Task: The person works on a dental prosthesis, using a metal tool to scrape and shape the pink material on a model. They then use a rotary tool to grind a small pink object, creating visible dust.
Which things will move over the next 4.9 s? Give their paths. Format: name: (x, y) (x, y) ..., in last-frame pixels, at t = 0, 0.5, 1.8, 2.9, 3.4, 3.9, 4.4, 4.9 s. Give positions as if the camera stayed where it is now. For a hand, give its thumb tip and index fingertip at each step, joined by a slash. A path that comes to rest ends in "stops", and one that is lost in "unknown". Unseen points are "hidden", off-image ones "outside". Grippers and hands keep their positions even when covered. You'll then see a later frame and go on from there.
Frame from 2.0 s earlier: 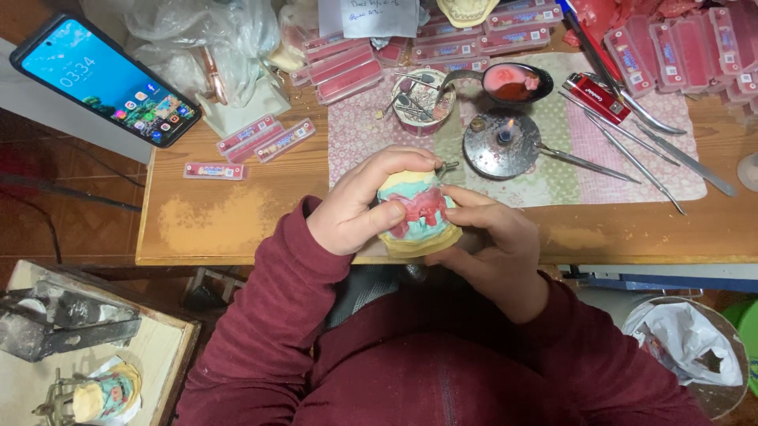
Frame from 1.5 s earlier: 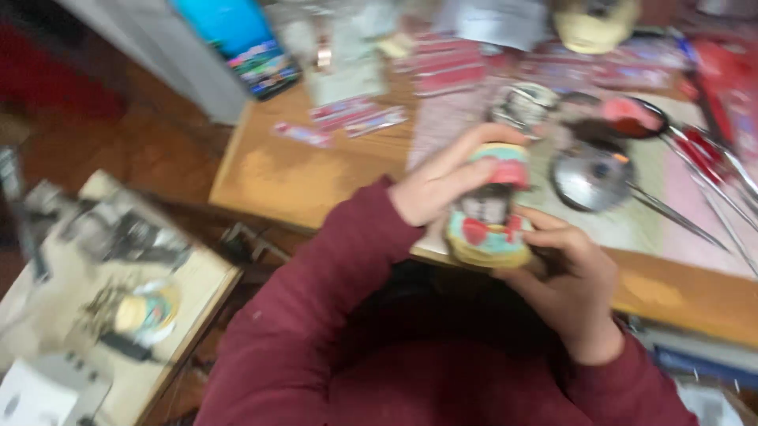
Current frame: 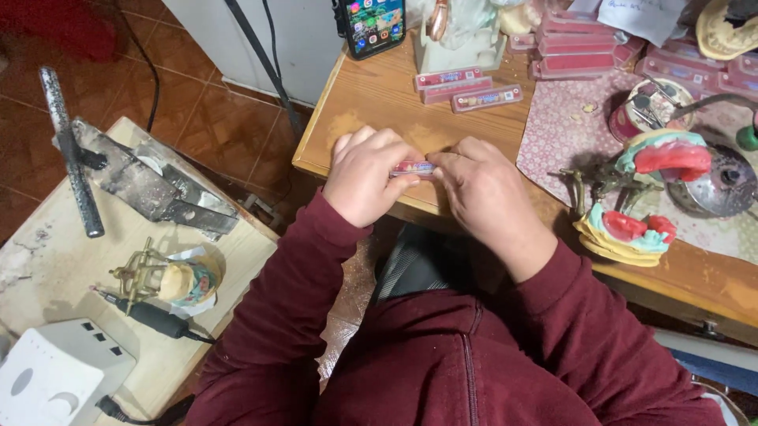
small clear case of denture teeth on red strip: (413, 169) (415, 168) (464, 129) (464, 129) (468, 140) (488, 147) (475, 137) (460, 126)
yellow and teal dental cast on brass articulator: (175, 279) (175, 279) (172, 267) (123, 233) stops
left hand: (417, 181)/(417, 162) (420, 180)/(417, 156) (207, 296)/(157, 273) (315, 216)/(295, 201) (453, 147)/(451, 149) (458, 157)/(453, 157) (453, 152)/(450, 148) (440, 301)/(439, 283)
right hand: (435, 174)/(433, 160) (443, 170)/(443, 155) (439, 212)/(447, 150) (457, 195)/(468, 156) (477, 188)/(480, 152) (479, 193)/(483, 160) (457, 199)/(473, 148) (458, 277)/(435, 294)

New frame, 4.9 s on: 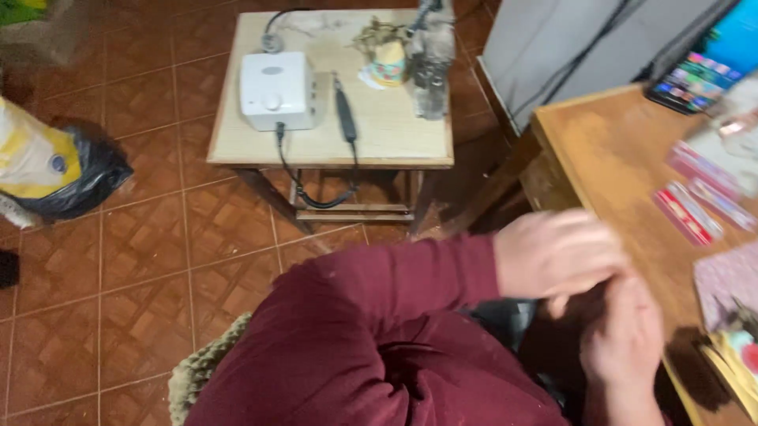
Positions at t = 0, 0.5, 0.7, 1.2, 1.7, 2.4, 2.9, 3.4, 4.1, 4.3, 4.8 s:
rotary handpiece with pink grinding bit: (345, 114) (345, 114) (345, 114) (319, 128) (375, 157) (425, 218) (433, 219) (433, 211) (404, 218) stops
small artificial tooth: hidden (402, 224) hidden hidden hidden hidden (372, 197) (382, 184) (364, 182) stops
left hand: (600, 269)/(620, 255) (387, 232)/(394, 218) (348, 212)/(349, 197) (278, 144)/(278, 141) (292, 145)/(292, 138) (335, 176)/(331, 171) (361, 197)/(358, 175) (377, 192)/(376, 165) (371, 190)/(361, 173) stops
right hand: (622, 272)/(580, 271) (412, 231)/(408, 245) (357, 208)/(356, 202) (302, 140)/(307, 127) (359, 141)/(350, 134) (385, 195)/(389, 175) (385, 205)/(382, 206) (391, 191)/(391, 195) (365, 198)/(382, 197) (361, 202)/(389, 203) (365, 197)/(378, 204)

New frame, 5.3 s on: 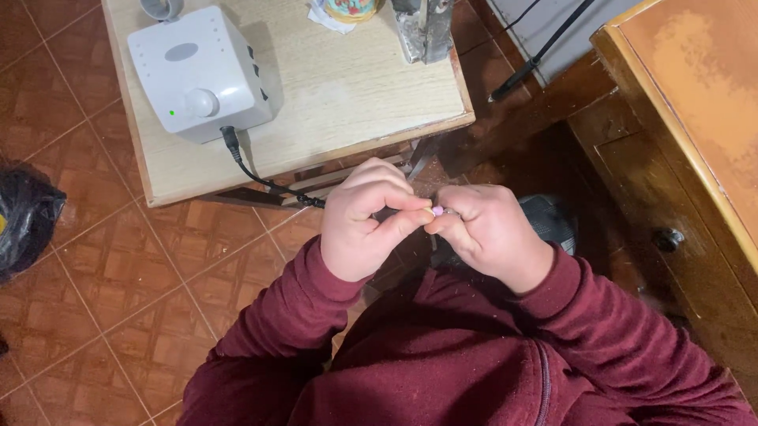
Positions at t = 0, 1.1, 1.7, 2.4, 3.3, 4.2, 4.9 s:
left hand: (429, 215)/(416, 209) (428, 212)/(419, 203) (427, 213)/(420, 206) (428, 211)/(420, 203) (432, 212)/(422, 206) (437, 236)/(423, 220) (435, 229)/(419, 216)
right hand: (425, 222)/(445, 219) (425, 221)/(462, 213) (425, 222)/(462, 215) (426, 220)/(464, 214) (429, 219)/(452, 219) (427, 238)/(457, 228) (427, 235)/(462, 226)

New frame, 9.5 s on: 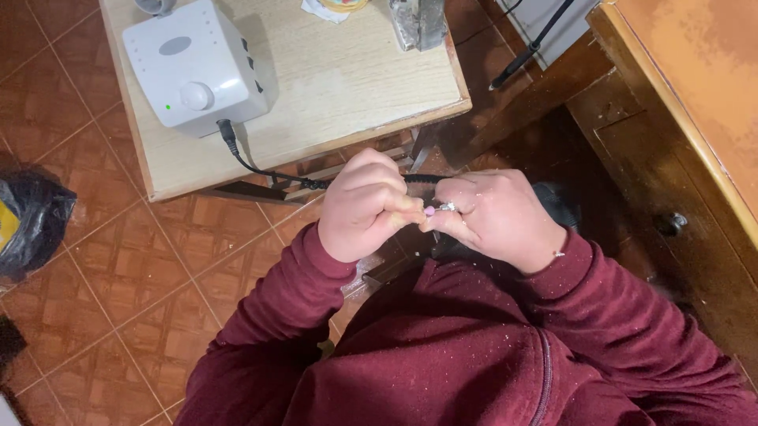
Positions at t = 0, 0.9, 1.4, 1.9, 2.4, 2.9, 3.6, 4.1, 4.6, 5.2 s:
rotary handpiece with pink grinding bit: (448, 208) (446, 208) (447, 206) (462, 200) (496, 193) (496, 198) (487, 198) (490, 191) (490, 194) (460, 208)
small artificial tooth: (423, 214) (421, 210) (422, 209) (424, 206) (439, 211) (440, 213) (440, 206) (440, 196) (438, 204) (433, 205)
left hand: (426, 220)/(411, 209) (427, 214)/(410, 206) (423, 214)/(413, 206) (421, 209)/(414, 204) (430, 225)/(432, 213) (437, 225)/(438, 211) (438, 213)/(433, 198) (438, 200)/(441, 185) (437, 206)/(441, 191) (433, 207)/(437, 190)
right hand: (422, 223)/(452, 214) (422, 221)/(450, 218) (421, 223)/(453, 214) (424, 217)/(453, 206) (448, 214)/(445, 205) (452, 217)/(452, 210) (449, 201)/(454, 211) (446, 195)/(450, 203) (447, 204)/(462, 215) (427, 217)/(448, 212)

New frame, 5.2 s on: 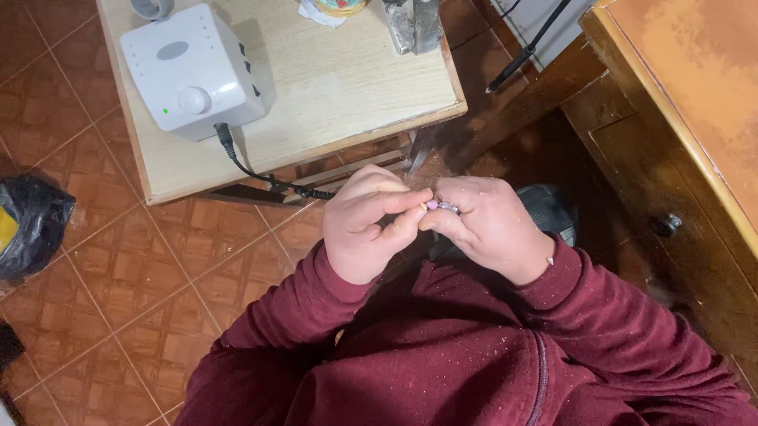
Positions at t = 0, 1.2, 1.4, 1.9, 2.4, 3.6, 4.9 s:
rotary handpiece with pink grinding bit: (450, 208) (448, 204) (449, 205) (476, 195) (472, 191) (483, 169) (355, 59)
small artificial tooth: (423, 207) (422, 201) (423, 201) (426, 196) (428, 193) hidden hidden
left hand: (423, 209)/(425, 192) (421, 205)/(425, 187) (421, 204)/(425, 189) (421, 198)/(422, 186) (426, 205)/(431, 190) (472, 251)/(474, 245) (420, 120)/(409, 134)
right hand: (418, 219)/(438, 213) (418, 212)/(433, 208) (420, 210)/(433, 207) (431, 200)/(432, 201) (437, 197)/(435, 207) (462, 141)/(481, 127) (672, 235)/outside

